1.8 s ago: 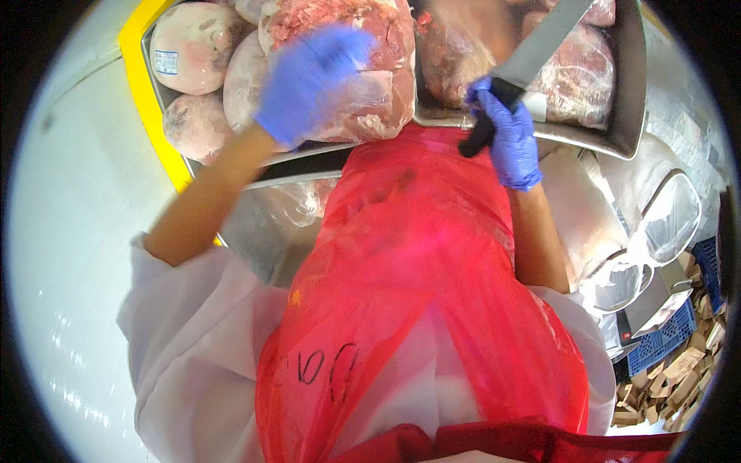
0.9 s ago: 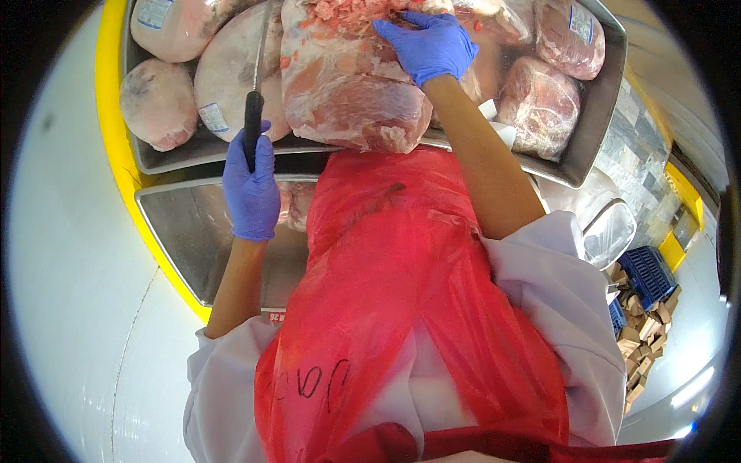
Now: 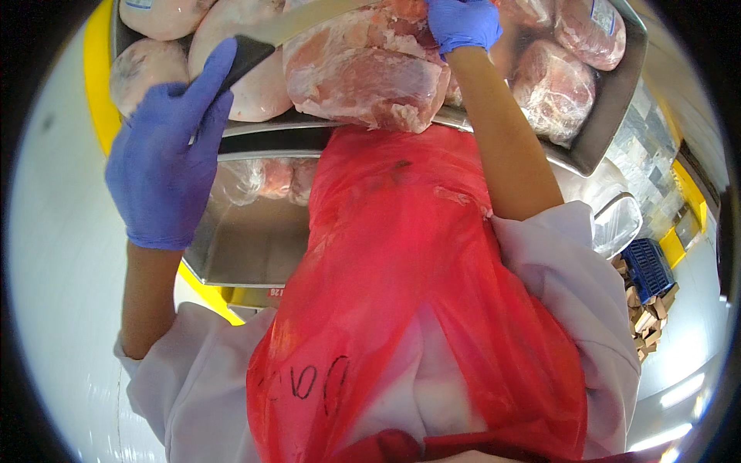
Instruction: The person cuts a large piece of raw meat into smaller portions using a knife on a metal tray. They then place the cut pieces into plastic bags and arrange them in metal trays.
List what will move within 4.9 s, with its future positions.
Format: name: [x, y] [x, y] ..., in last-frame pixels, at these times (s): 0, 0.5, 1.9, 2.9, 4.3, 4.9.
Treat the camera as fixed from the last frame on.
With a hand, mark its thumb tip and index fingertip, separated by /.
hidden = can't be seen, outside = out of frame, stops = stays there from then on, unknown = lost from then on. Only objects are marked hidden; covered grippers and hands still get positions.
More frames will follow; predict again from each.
large black-handled knife: [281, 31] [351, 3] [384, 19] [355, 72] [293, 76] [302, 68]
left hand: [221, 100]/[235, 49] [257, 51]/outside [306, 88]/[396, 18] [348, 135]/[339, 90] [289, 145]/[271, 101] [296, 134]/[280, 91]
right hand: outside outside outside outside [429, 10]/[425, 2] outside

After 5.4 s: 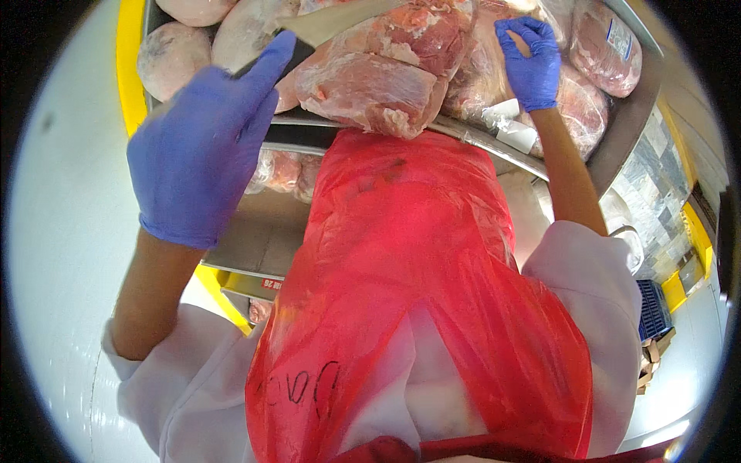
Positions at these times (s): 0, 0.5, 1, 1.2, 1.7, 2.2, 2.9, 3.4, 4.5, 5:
large black-handled knife: [315, 29] [351, 42] [324, 75] [296, 75] [313, 69] [327, 52] [557, 117] [549, 124] [555, 106] [357, 17]
left hand: [260, 95]/[290, 43] [319, 103]/[328, 56] [316, 129]/[301, 94] [279, 136]/[270, 94] [286, 135]/[283, 93] [307, 121]/[296, 92] outside outside outside [351, 91]/[324, 47]
right hand: [501, 31]/[501, 22] [428, 69]/[449, 47] [438, 62]/[457, 44] [453, 27]/[455, 12] outside [471, 50]/[468, 31] [529, 126]/[516, 121] [520, 133]/[509, 129] [523, 114]/[511, 114] [344, 59]/[341, 45]

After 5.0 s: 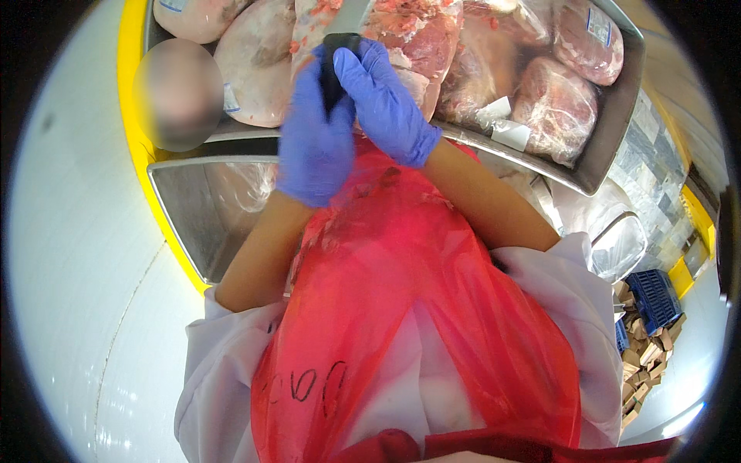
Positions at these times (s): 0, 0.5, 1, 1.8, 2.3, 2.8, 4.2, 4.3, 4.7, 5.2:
large black-handled knife: [348, 23] [280, 39] [332, 7] [352, 59] [281, 95] [279, 105] [536, 73] [551, 84] [529, 87] [534, 92]
left hand: [347, 93]/[319, 54] [224, 101]/[245, 53] [253, 57]/[303, 17] [339, 120]/[338, 75] [304, 139]/[279, 115] [292, 158]/[269, 127] [448, 86]/[450, 67] [408, 25]/[403, 16] [392, 11]/[389, 3] [371, 6]/[376, 2]
right hand: [338, 62]/[335, 51] [433, 17]/[441, 18] [426, 12]/[434, 15] [421, 9]/[427, 16] [426, 6]/[430, 13] [414, 3]/outside [513, 90]/[496, 87] [523, 102]/[510, 98] [504, 110]/[491, 107] [506, 113]/[494, 111]

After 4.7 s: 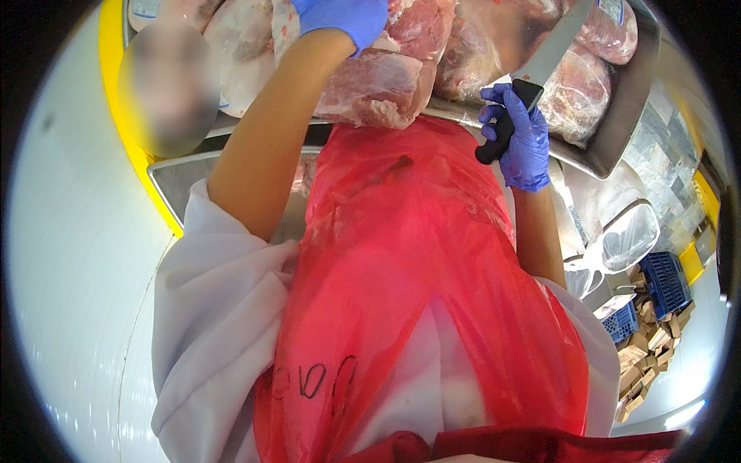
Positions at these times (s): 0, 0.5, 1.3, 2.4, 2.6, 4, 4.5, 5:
large black-handled knife: [538, 67] [544, 72] [526, 61] [506, 6] outside outside outside [336, 42]
left hand: outside outside outside [384, 42]/[376, 22] [380, 116]/[352, 71] [322, 43]/outside [394, 52]/[419, 10] [342, 118]/[334, 75]
right hand: [511, 92]/[496, 88] [513, 94]/[500, 92] [496, 88]/[487, 84] [453, 43]/[437, 26] [365, 40]/[354, 46] outside outside outside

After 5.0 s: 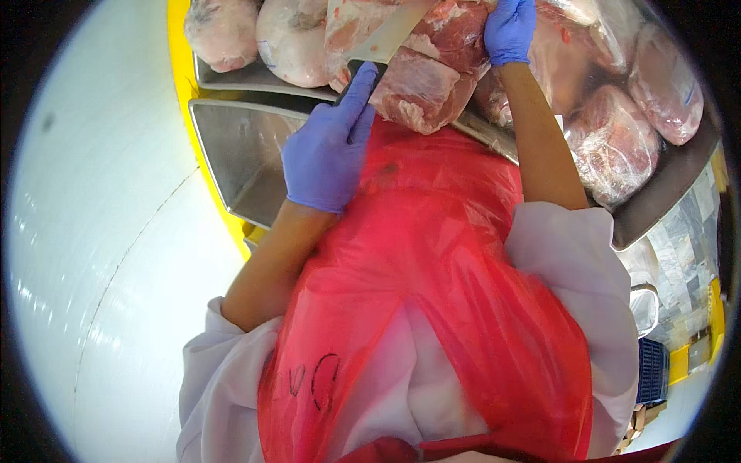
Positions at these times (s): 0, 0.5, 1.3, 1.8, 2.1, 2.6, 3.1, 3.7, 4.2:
large black-handled knife: [379, 45] [302, 79] [376, 53] [332, 63] [312, 41] [377, 18] outside [371, 3] [335, 22]
left hand: [366, 118]/[368, 76] [298, 141]/[288, 107] [363, 120]/[363, 76] [332, 124]/[320, 89] [272, 103]/[297, 57] [294, 70]/[358, 30] [313, 31]/[380, 2] [305, 64]/[355, 31] [289, 71]/[312, 41]

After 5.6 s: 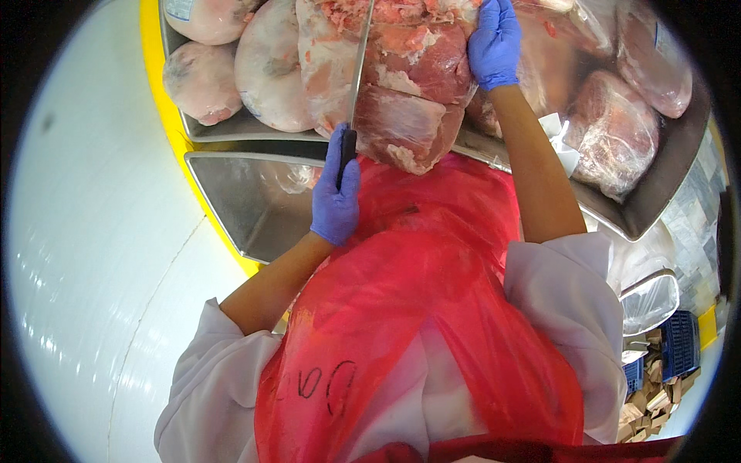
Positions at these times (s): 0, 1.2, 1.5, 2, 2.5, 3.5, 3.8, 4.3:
large black-handled knife: [353, 106] [323, 115] [271, 104] [291, 102] [273, 105] [278, 103] [284, 104] [294, 98]
left hand: [349, 163]/[336, 128] [305, 171]/[298, 132] [261, 166]/[251, 126] [278, 160]/[270, 121] [263, 165]/[253, 126] [265, 160]/[257, 123] [267, 162]/[259, 126] [273, 159]/[267, 118]
right hand: [491, 2]/outside outside outside [427, 0]/outside outside [424, 9]/[424, 6] outside outside

